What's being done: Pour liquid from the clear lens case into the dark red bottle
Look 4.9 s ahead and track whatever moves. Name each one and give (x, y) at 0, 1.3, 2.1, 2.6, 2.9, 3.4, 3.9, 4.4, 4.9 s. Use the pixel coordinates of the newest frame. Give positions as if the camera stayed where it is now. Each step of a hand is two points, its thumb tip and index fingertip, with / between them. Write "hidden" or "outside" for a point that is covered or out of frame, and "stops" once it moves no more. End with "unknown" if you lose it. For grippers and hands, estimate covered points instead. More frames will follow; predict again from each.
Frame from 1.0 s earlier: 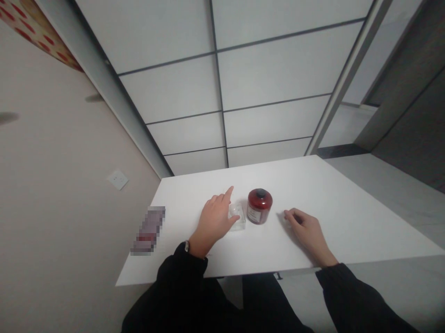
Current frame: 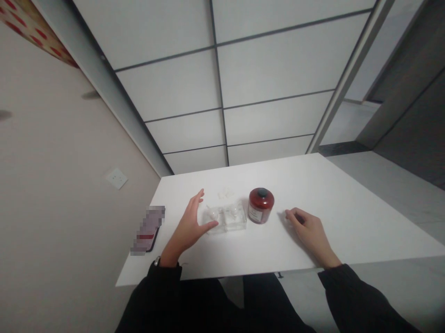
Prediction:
small crumpled white wrapper: (225, 193) (228, 193) (226, 192) (229, 187) (249, 192) (249, 183) stops
left hand: (216, 220)/(203, 190) (221, 195)/(230, 194) (221, 196)/(225, 190) (228, 186)/(228, 185) (247, 190)/(247, 189) (220, 179)/(223, 174) (223, 229)/(214, 206) (223, 228)/(213, 208) (222, 228)/(214, 210)

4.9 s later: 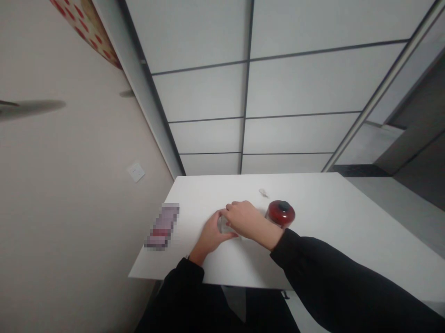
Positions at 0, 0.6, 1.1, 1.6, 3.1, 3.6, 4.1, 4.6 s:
right hand: (229, 225)/(225, 217) (227, 221)/(228, 215) (229, 220)/(229, 211) (237, 210)/(228, 210) (230, 212)/(223, 206) (231, 210)/(224, 203) stops

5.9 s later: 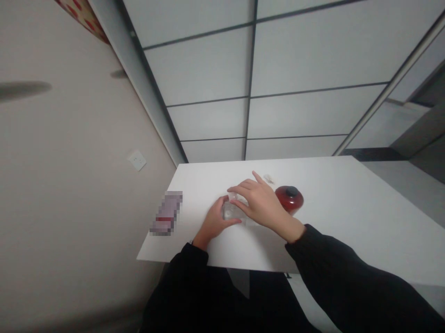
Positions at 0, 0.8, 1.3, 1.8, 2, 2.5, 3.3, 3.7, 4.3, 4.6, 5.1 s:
small clear plastic dropper: (232, 197) (232, 195) (232, 196) (232, 198) (234, 195) (238, 193) (238, 194) (238, 196) (247, 186) (266, 166) (247, 179)
right hand: (232, 200)/(228, 193) (231, 199)/(229, 194) (232, 198)/(230, 193) (232, 198)/(230, 193) (232, 199)/(231, 194) (237, 194)/(236, 188) (238, 196)/(236, 191) (238, 196)/(237, 190) (247, 184)/(247, 180) (270, 163)/(272, 160) (254, 180)/(250, 177)

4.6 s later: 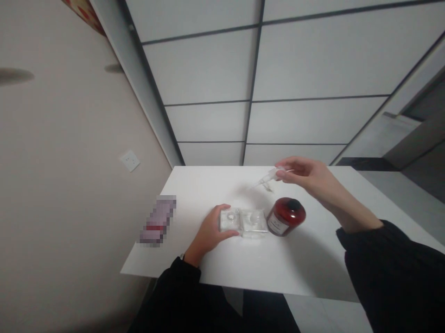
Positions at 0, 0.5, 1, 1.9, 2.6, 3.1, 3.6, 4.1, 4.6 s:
small clear plastic dropper: (268, 177) (246, 186) (241, 192) (237, 192) stops
small clear plastic dropper: (254, 219) (254, 219) (254, 219) hidden hidden hidden hidden (264, 212) (266, 211)
left hand: (237, 233)/(229, 208) (239, 236)/(229, 210) (241, 237)/(230, 212) (253, 236)/(248, 196) (255, 237)/(242, 188) (254, 238)/(244, 190) (256, 240)/(244, 189) (205, 197)/(206, 189) (210, 197)/(210, 190)
right hand: (273, 174)/(274, 170) (253, 188)/(249, 185) (246, 194)/(241, 191) (258, 221)/(254, 216) (257, 222)/(245, 209) (261, 220)/(249, 217) (263, 213)/(255, 214) (267, 213)/(264, 210) (267, 213)/(264, 210)

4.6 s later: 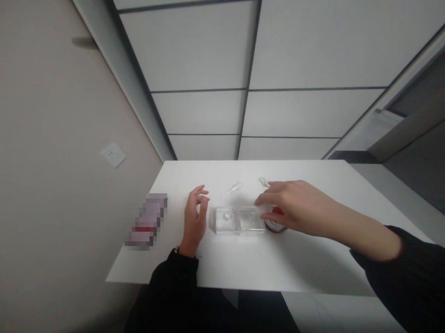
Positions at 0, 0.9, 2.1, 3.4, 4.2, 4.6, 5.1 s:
dark red bottle: (277, 219) (277, 219) (277, 219) (277, 219) (277, 219) (277, 219) (312, 218)
small clear plastic dropper: (264, 210) (265, 210) (277, 196) (254, 191) (241, 193) stops
left hand: (205, 196)/(204, 187) (207, 197)/(208, 190) (210, 199)/(213, 193) (211, 205)/(215, 198) (214, 204)/(218, 199) (212, 202)/(215, 198) (207, 207)/(209, 203)
right hand: (266, 212)/(263, 209) (268, 212)/(260, 209) (275, 198)/(271, 195) (257, 190)/(253, 187) (246, 193)/(246, 196) (262, 187)/(260, 189) (276, 223)/(283, 194)

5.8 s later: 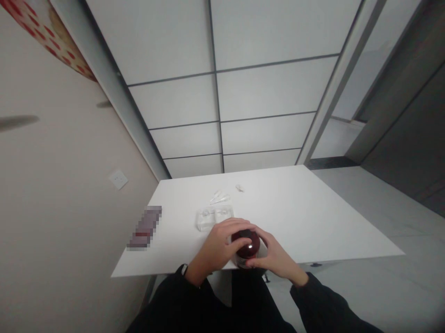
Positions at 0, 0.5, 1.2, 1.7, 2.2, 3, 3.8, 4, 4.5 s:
clear plastic lens case: (213, 217) (213, 217) (213, 217) (213, 217) (213, 217) (213, 217) (212, 214) (212, 212) (209, 209)
dark red bottle: (246, 246) (242, 245) (234, 245) (240, 238) (242, 237) (240, 236) (234, 226) (232, 224) (230, 228)
small black bottle cap: (245, 235) (237, 239) (226, 237) (195, 221) (188, 228) stops
left hand: (251, 238)/(258, 230) (243, 244)/(249, 227) (230, 239)/(233, 233) (198, 225)/(197, 219) (190, 232)/(191, 225) (191, 228)/(188, 216) (207, 229)/(202, 212) (206, 228)/(199, 210) (201, 225)/(193, 205)
right hand: (241, 264)/(238, 226) (235, 259)/(238, 226) (226, 254)/(233, 226) (232, 248)/(241, 223) (233, 245)/(243, 221) (232, 245)/(242, 222) (225, 234)/(236, 215) (224, 231)/(235, 213) (222, 238)/(232, 217)

